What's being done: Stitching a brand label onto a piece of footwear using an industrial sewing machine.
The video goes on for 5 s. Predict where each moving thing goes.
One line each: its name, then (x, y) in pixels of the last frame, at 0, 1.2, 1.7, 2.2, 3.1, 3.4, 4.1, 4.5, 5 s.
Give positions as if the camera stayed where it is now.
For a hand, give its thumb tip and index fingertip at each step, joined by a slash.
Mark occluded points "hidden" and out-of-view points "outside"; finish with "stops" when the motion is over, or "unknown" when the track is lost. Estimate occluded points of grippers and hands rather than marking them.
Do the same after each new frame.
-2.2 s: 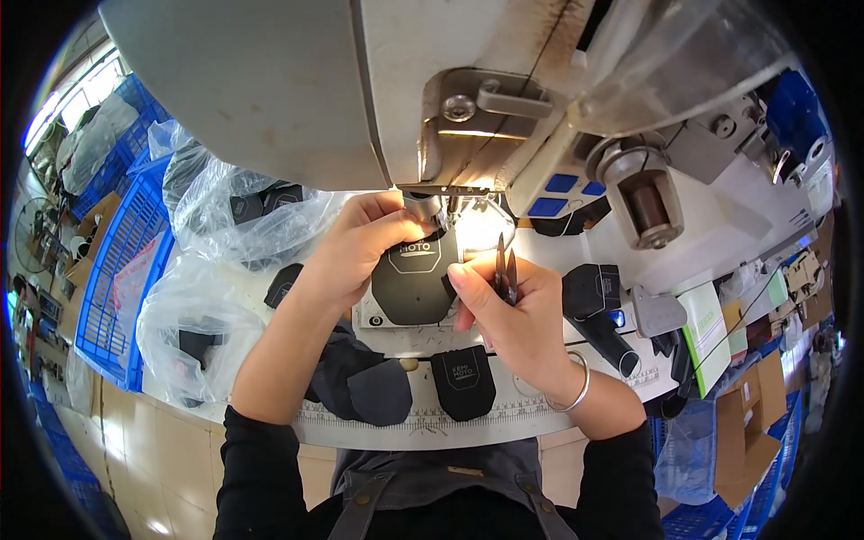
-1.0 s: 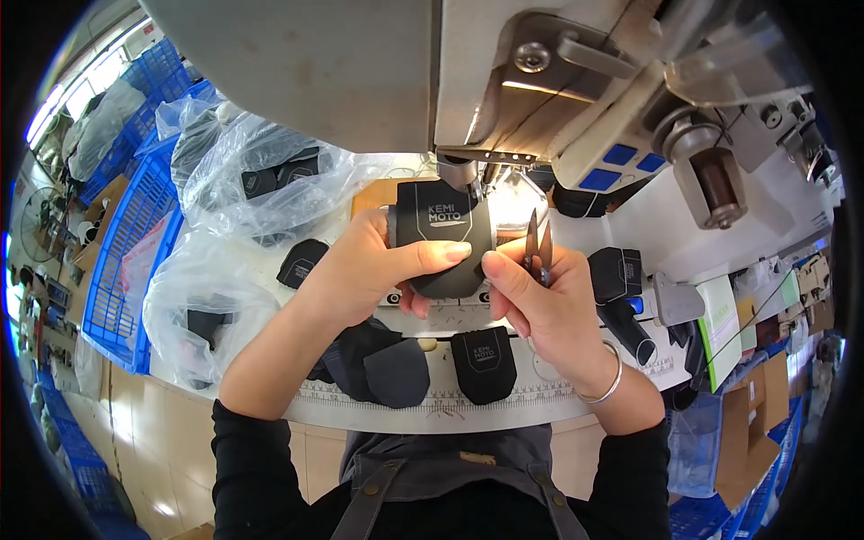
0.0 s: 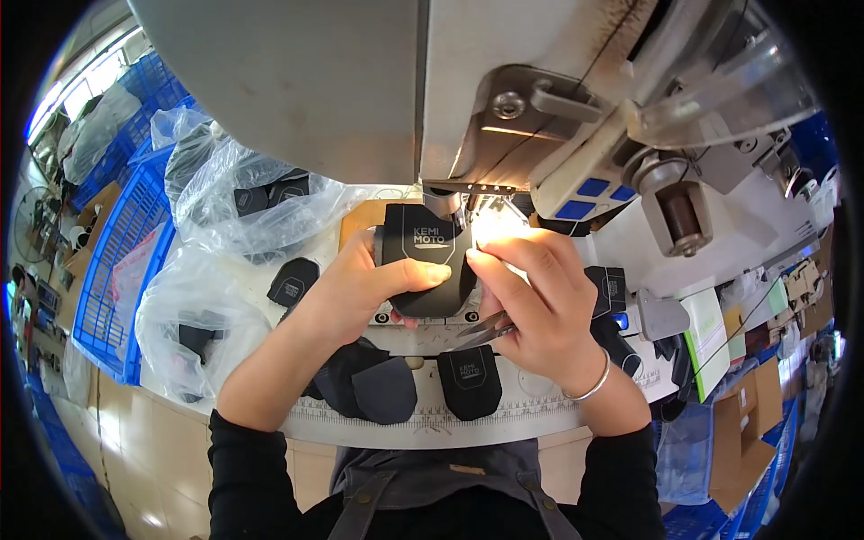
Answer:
black KEMI MOTO fabric piece with grey backing: (427, 256) (426, 245) (420, 243) (426, 246) (429, 252) (425, 247) (426, 235) (425, 223) (424, 237)
metal thread snips: (483, 331) (478, 322) (652, 294) (651, 305) (503, 322) (492, 318) stops
left hand: (438, 268)/(447, 261) (442, 253)/(450, 238) (435, 253)/(442, 241) (437, 261)/(446, 237) (441, 264)/(451, 232) (437, 259)/(449, 225) (439, 248)/(448, 221) (435, 233)/(450, 209) (432, 210)/(448, 210)
right hand: (505, 294)/(485, 264) (499, 281)/(483, 249) (629, 272)/(633, 270) (647, 306)/(657, 313) (518, 289)/(499, 258) (508, 284)/(490, 253) (510, 290)/(488, 257) (512, 285)/(488, 255) (510, 281)/(488, 254)

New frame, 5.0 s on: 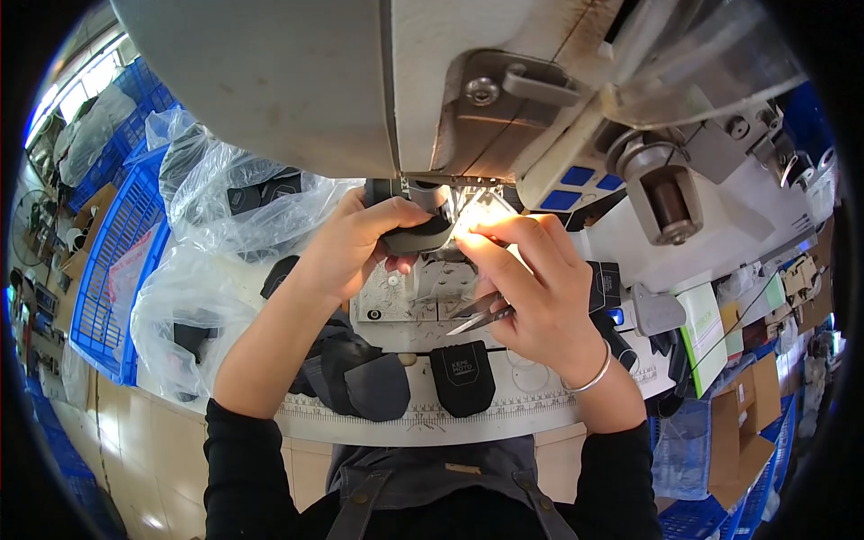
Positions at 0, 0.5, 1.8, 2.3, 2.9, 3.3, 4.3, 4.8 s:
black KEMI MOTO fabric piece with grey backing: (412, 232) (407, 207) (393, 219) (390, 218) (386, 212) (383, 205) (408, 253) (399, 251)
metal thread snips: (481, 313) (484, 314) (480, 316) (477, 316) (479, 316) (478, 314) (509, 308) (476, 275)
left hand: (420, 206)/(437, 206) (418, 215)/(433, 203) (418, 229)/(426, 221) (419, 231)/(424, 221) (432, 219)/(433, 213) (427, 213)/(436, 206) (405, 286)/(409, 291) (428, 231)/(438, 219)
right hand: (499, 275)/(475, 248) (498, 276)/(477, 250) (496, 276)/(476, 248) (493, 271)/(472, 244) (493, 270)/(476, 244) (492, 267)/(474, 243) (470, 305)/(474, 284) (435, 273)/(436, 307)

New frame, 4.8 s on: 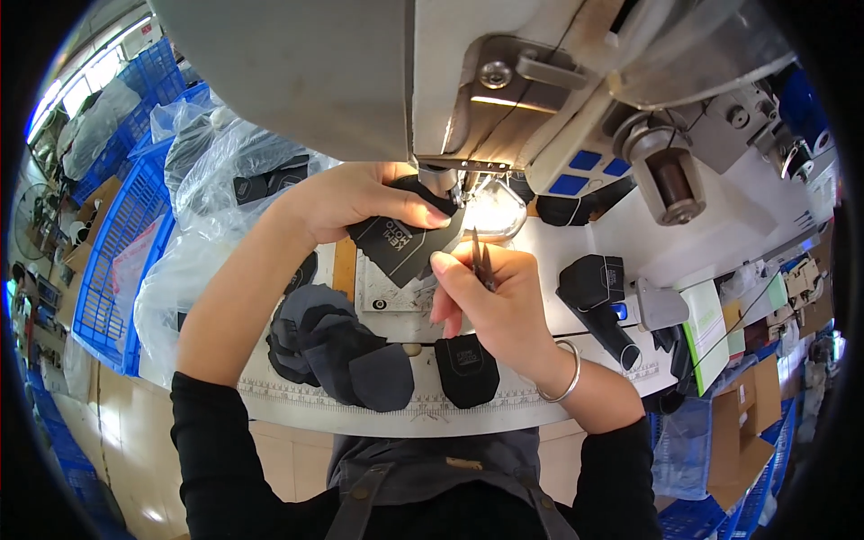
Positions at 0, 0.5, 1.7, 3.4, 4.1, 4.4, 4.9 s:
black KEMI MOTO fabric piece with grey backing: (405, 239) (405, 238) (418, 240) (420, 223) (417, 218) (414, 205) (413, 223)
metal thread snips: (482, 263) (483, 277) (501, 295) (489, 313) (473, 321) (474, 310) (473, 302)
left hand: (434, 219)/(444, 208) (439, 219)/(447, 199) (436, 216)/(445, 203) (451, 252)/(454, 221) (445, 244)/(452, 205) (440, 223)/(452, 201) (443, 208)/(446, 197)
right hand: (441, 261)/(441, 295) (447, 273)/(455, 290) (507, 253)/(488, 232) (481, 261)/(485, 252) (484, 270)/(478, 259) (482, 261)/(476, 250) (485, 257)/(482, 240)

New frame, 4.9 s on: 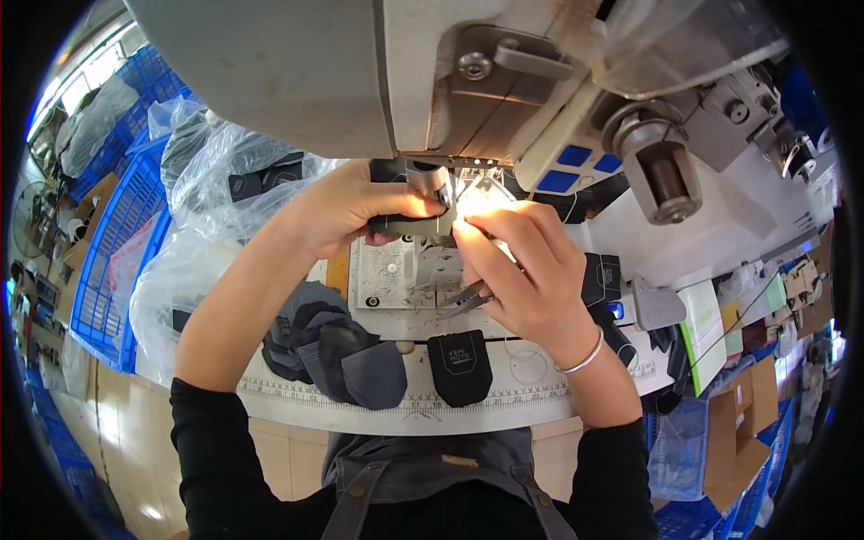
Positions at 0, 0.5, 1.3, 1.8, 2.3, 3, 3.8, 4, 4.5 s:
black KEMI MOTO fabric piece with grey backing: (405, 220) (405, 208) (405, 211) (402, 216) (401, 219) (401, 213) (391, 180) (388, 176) (387, 174)
metal thread snips: (466, 300) (470, 290) (636, 295) (635, 295) (640, 294) (610, 296) (599, 296) stops
left hand: (435, 206)/(439, 194) (424, 189)/(430, 187) (421, 193)/(421, 200) (424, 205)/(427, 203) (429, 199)/(431, 204) (423, 201)/(426, 203) (425, 200)/(430, 211) (426, 197)/(428, 203) (427, 190)/(423, 199)
right hand: (478, 255)/(475, 237) (482, 252)/(467, 218) (628, 292)/(644, 302) (628, 294)/(643, 303) (629, 292)/(641, 296) (590, 279)/(601, 284) (581, 276)/(586, 286) stops

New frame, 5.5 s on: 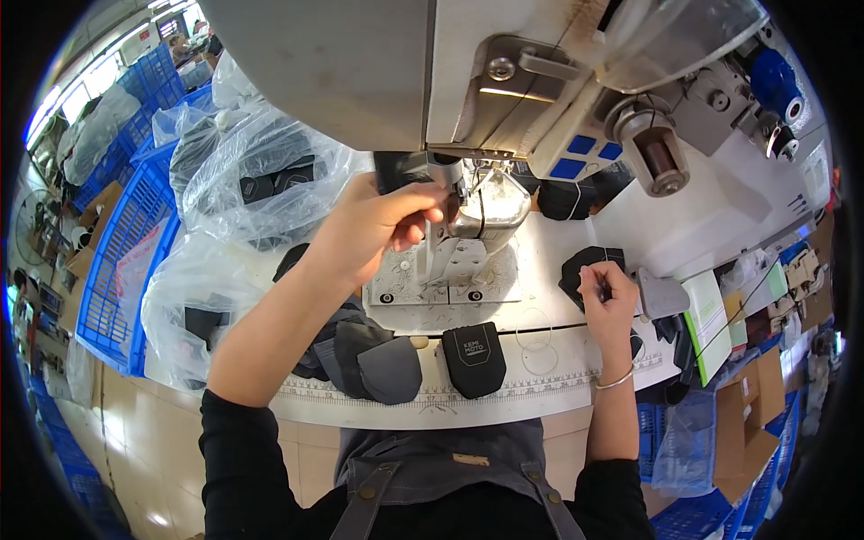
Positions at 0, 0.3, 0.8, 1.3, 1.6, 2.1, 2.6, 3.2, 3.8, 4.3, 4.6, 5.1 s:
black KEMI MOTO fabric piece with grey backing: (398, 171) (387, 340) (424, 388) (426, 373) (390, 313) (297, 263) stops
metal thread snips: (603, 289) (579, 308) (507, 356) (529, 338) (528, 354) (512, 342) (509, 362) (505, 389) (529, 373) (531, 388) (531, 398) (531, 406)
black KEMI MOTO fabric piece: (474, 359) (474, 359) (474, 359) (474, 359) (474, 359) (474, 359) (471, 356) (430, 383) (438, 383) (447, 391) stops
grey fabric backing piece: (389, 369) (389, 369) (389, 369) (389, 369) (389, 369) (389, 369) (398, 365) (442, 337) (468, 354) (471, 366) (470, 371) (470, 376)
left hand: (428, 190)/(427, 199) (375, 306)/(390, 278) (406, 353)/(421, 344) (404, 352)/(422, 335) (393, 321)/(388, 299) (266, 249)/(261, 234) (401, 375)/(391, 341) (425, 365)/(430, 344) (423, 384)/(441, 337) (438, 387)/(439, 369) (441, 387)/(419, 388) (438, 394)/(418, 392)
right hand: (586, 269)/(590, 279) (552, 324)/(561, 298) (496, 376)/(500, 337) (522, 354)/(530, 314) (495, 365)/(487, 331) (494, 353)/(497, 321) (489, 370)/(500, 337) (476, 385)/(462, 353) (480, 387)/(494, 384) (482, 394)/(501, 391) (480, 399)/(498, 394) (477, 404)/(498, 399)

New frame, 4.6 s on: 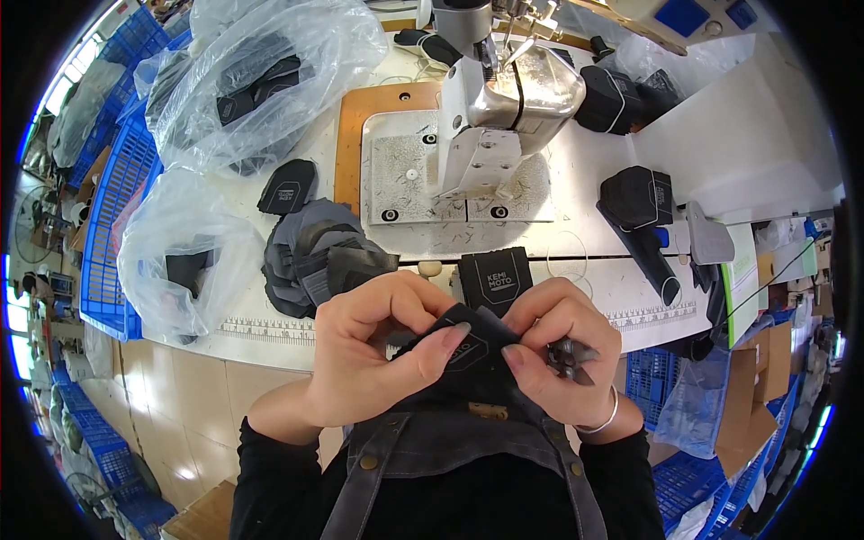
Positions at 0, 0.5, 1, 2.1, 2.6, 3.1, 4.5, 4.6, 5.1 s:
metal thread snips: (568, 359) (568, 369) (551, 333) (564, 149) (557, 154) (559, 152) (575, 148) (574, 156) (577, 155)
black KEMI MOTO fabric piece: (463, 351) (460, 354) (455, 333) (446, 160) (441, 158) (437, 153) (439, 138) (442, 136) (438, 130)
left hand: (455, 343)/(425, 344) (451, 352)/(425, 350) (466, 311)/(451, 314) (462, 83)/(466, 104) (457, 89)/(471, 98) (452, 88)/(466, 90) (442, 102)/(461, 101) (447, 101)/(465, 96) (467, 116)/(469, 82)
right hand: (504, 355)/(528, 351) (501, 361)/(528, 358) (492, 335)/(500, 307) (506, 142)/(511, 187) (502, 149)/(498, 180) (504, 140)/(505, 188) (517, 140)/(498, 181) (523, 140)/(490, 175) (510, 153)/(494, 177)

